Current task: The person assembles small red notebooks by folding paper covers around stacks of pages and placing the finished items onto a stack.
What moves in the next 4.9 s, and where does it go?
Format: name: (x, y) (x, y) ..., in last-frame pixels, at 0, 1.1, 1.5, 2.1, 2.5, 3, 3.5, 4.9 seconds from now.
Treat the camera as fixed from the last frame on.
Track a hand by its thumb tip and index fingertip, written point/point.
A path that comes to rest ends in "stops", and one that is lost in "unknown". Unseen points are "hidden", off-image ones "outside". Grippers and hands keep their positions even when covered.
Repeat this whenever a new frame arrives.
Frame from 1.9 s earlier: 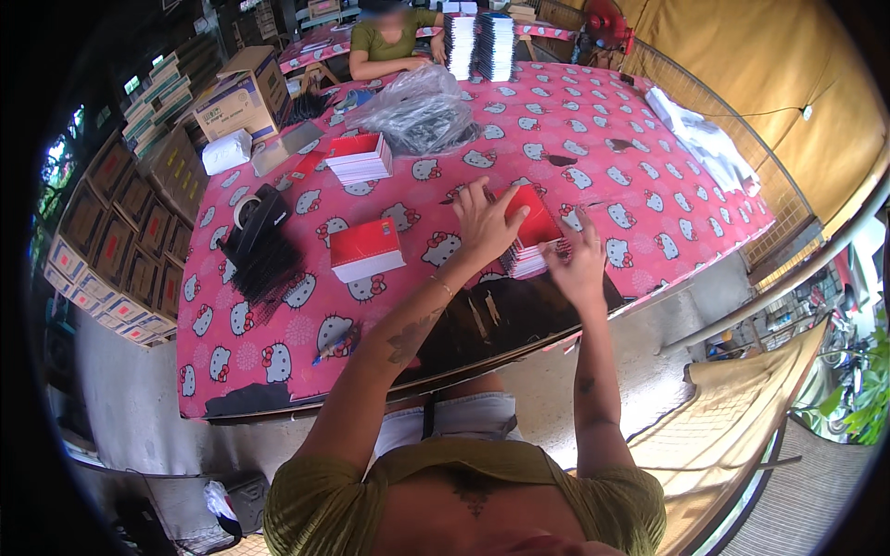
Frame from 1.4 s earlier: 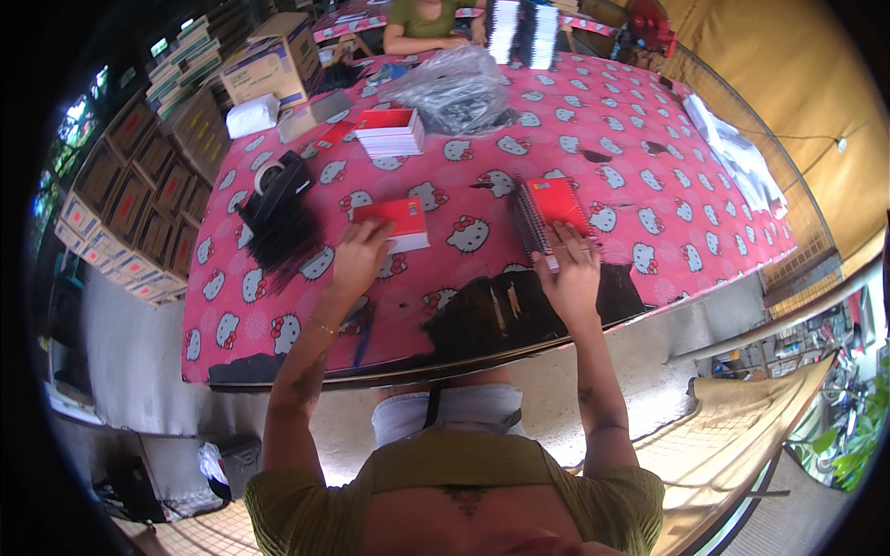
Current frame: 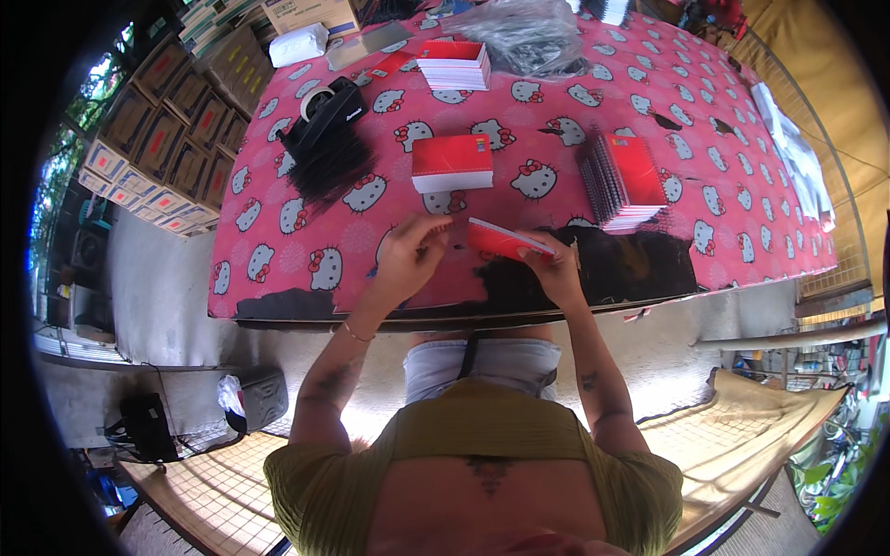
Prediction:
small red notebook: (508, 242) (512, 258) (516, 263) (511, 262) (512, 265) (516, 259) (512, 261) (487, 259)
black spiral binding coil: (448, 246) (471, 237) (468, 238) (462, 239) (467, 243) (479, 231) (489, 237) (477, 246)
left hand: (443, 234)/(445, 216) (477, 240)/(479, 221) (503, 255)/(480, 197) (477, 253)/(475, 236) (475, 256)/(471, 241) (497, 264)/(485, 207) (507, 280)/(485, 216) (512, 312)/(501, 256)
right hand: (519, 251)/(516, 235) (524, 260)/(521, 243) (525, 258)/(525, 242) (524, 267)/(520, 249) (526, 269)/(522, 252) (529, 261)/(528, 242) (522, 257)/(521, 237) (502, 268)/(498, 245)

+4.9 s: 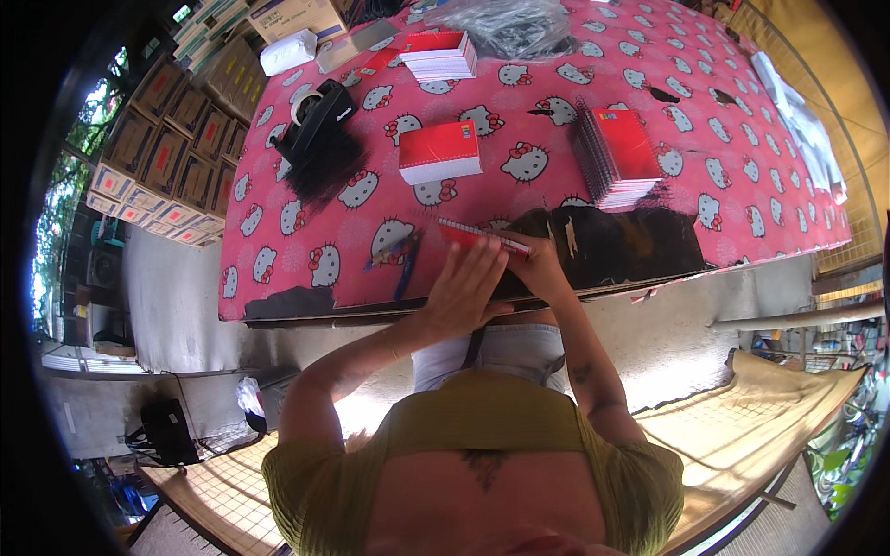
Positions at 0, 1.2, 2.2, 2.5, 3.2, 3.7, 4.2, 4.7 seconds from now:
small red notebook: (481, 243) (503, 254) (630, 142) stops
small red notebook: (438, 143) (438, 143) (438, 143) (441, 142) (504, 232) (504, 230) (501, 230) (509, 232)
black spiral binding coil: (470, 231) (507, 245) hidden hidden hidden hidden hidden hidden
black spiral binding coil: hidden hidden hidden hidden (329, 166) (439, 226) (447, 213) (465, 218)
left hand: (510, 296)/(495, 239) (500, 254)/(499, 238) (550, 152)/(561, 135) (430, 182)/(442, 161) (350, 172)/(345, 165) (448, 230)/(447, 214) (457, 223)/(456, 205) (470, 233)/(471, 212)
right hand: (498, 251)/(492, 229) (527, 246)/(525, 239) (661, 195)/(680, 168) (614, 217)/(627, 181) (516, 236)/(521, 214) (514, 237)/(508, 222) (514, 238)/(507, 223) (521, 238)/(516, 224)

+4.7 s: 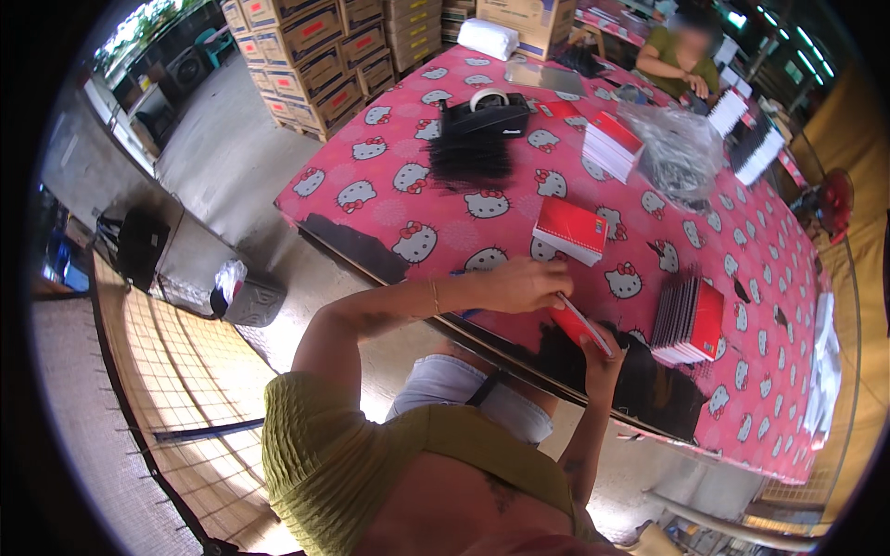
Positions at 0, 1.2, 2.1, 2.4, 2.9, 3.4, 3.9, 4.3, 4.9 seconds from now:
small red notebook: (580, 327) (605, 336) (584, 334) (581, 335) (582, 335) (578, 334) (565, 317) (574, 334) (574, 339)
black spiral binding coil: (559, 295) (604, 302) (585, 320) (585, 325) (587, 330) (581, 330) (567, 306) (585, 336) (586, 337)
left hand: (556, 308)/(566, 293) (579, 348)/(605, 291) (575, 344)/(593, 306) (581, 349)/(601, 294) (574, 366)/(593, 311) (570, 347)/(590, 314) (563, 368)/(586, 332) (579, 340)/(590, 324) (577, 341)/(587, 330)
right hand: (584, 336)/(586, 323) (599, 339)/(605, 324) (571, 338)/(577, 320) (568, 341)/(575, 320) (569, 334)/(575, 316) (562, 335)/(566, 323) (566, 332)/(570, 320) (557, 335)/(564, 325) (594, 351)/(594, 345)

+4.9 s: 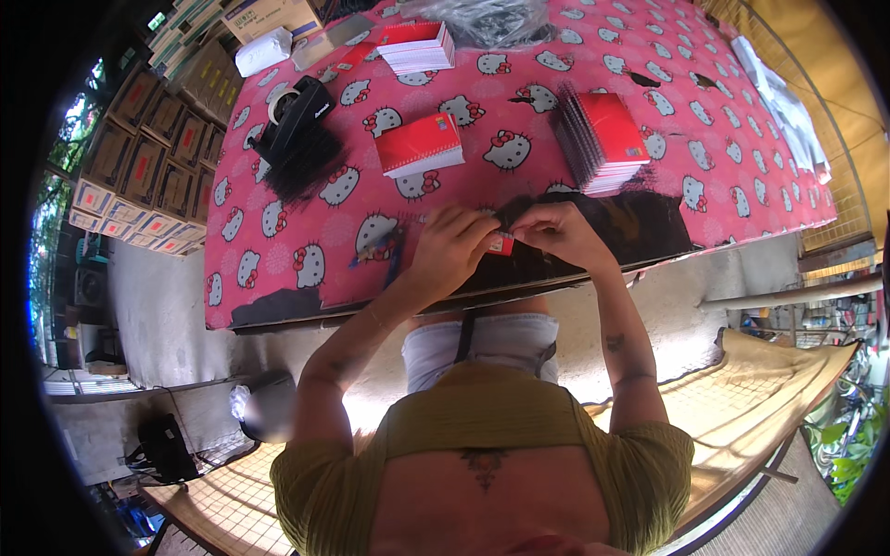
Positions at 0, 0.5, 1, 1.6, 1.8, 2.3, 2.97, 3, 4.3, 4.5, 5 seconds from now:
small red notebook: (491, 242) (497, 210) (619, 122) (616, 130) stops
small red notebook: (417, 140) (417, 140) (417, 140) (425, 145) (477, 177) (493, 226) (492, 229) (493, 229) (497, 234) (501, 227) (494, 240)
black spiral binding coil: hidden hidden hidden hidden hidden (310, 169) (427, 235) (428, 234) (453, 221) (455, 199) (470, 215)
left hand: (493, 241)/(494, 226) (497, 221)/(496, 205) (497, 142)/(498, 119) (422, 178)/(431, 156) (449, 200)/(459, 174) (345, 165)/(332, 150) (431, 232)/(435, 219) (431, 231)/(434, 219) (461, 236)/(455, 206) (487, 260)/(459, 206) (493, 253)/(448, 188)
right hand: (521, 237)/(517, 232) (523, 213)/(531, 191) (638, 119)/(643, 104) (572, 166)/(577, 132) (520, 206)/(529, 157) (506, 230)/(514, 216) (501, 234)/(498, 220) (501, 234)/(498, 220) (508, 240)/(501, 222) (511, 235)/(506, 217) (498, 245)/(493, 222)

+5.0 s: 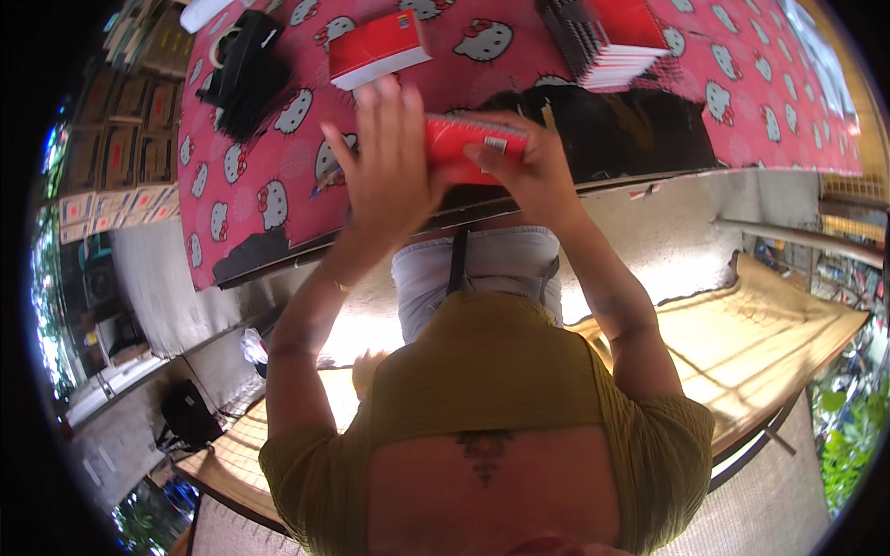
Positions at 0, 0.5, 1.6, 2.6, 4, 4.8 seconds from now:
small red notebook: (466, 147) (473, 142) (471, 137) (487, 146) stops
black spiral binding coil: (431, 120) (448, 131) (416, 117) (426, 135) (441, 135) (437, 136)
left hand: (465, 164)/(398, 90) (451, 142)/(433, 105) (493, 170)/(455, 89) (493, 148)/(489, 131) (502, 155)/(493, 128) (492, 152)/(483, 124)
right hand: (469, 153)/(463, 125) (476, 154)/(460, 131) (469, 151)/(457, 123) (533, 187)/(526, 167) (526, 151)/(527, 136) (507, 151)/(508, 138)

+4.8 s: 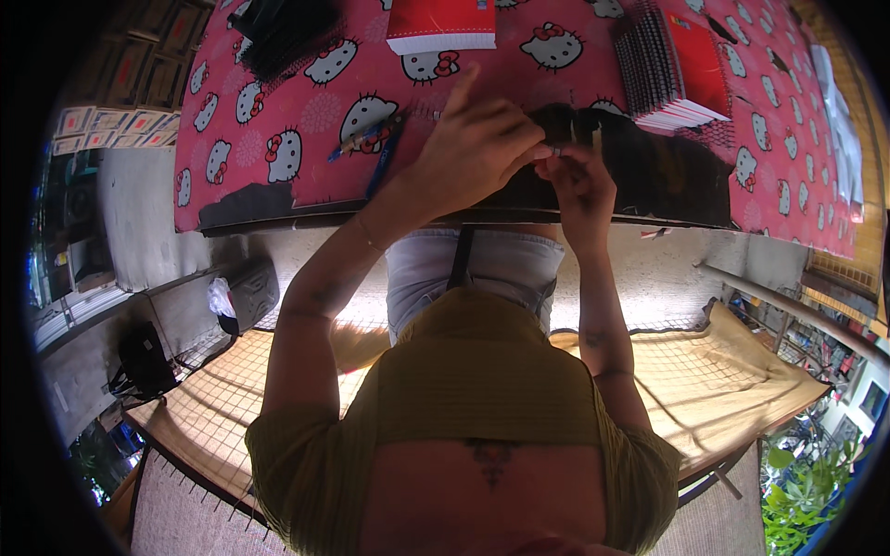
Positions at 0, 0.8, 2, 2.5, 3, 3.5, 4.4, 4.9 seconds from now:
small red notebook: (540, 156) (531, 151) (739, 34) (694, 59) stops
small red notebook: (442, 17) (442, 17) (442, 17) (442, 17) (442, 17) (442, 17) (534, 120) (509, 132)
left hand: (542, 162)/(540, 132) (538, 155)/(531, 132) (661, 13)/(694, 6) (644, 48)/(666, 40) (462, 295)/(470, 286) (470, 286)/(481, 283) (486, 116)/(503, 90) (321, 38)/(320, 23)
right hand: (551, 163)/(554, 151) (564, 150)/(562, 143) (719, 121)/(734, 103) (709, 127)/(733, 107) (497, 297)/(487, 288) (501, 290)/(488, 286) (550, 136)/(572, 104) (525, 137)/(534, 112)

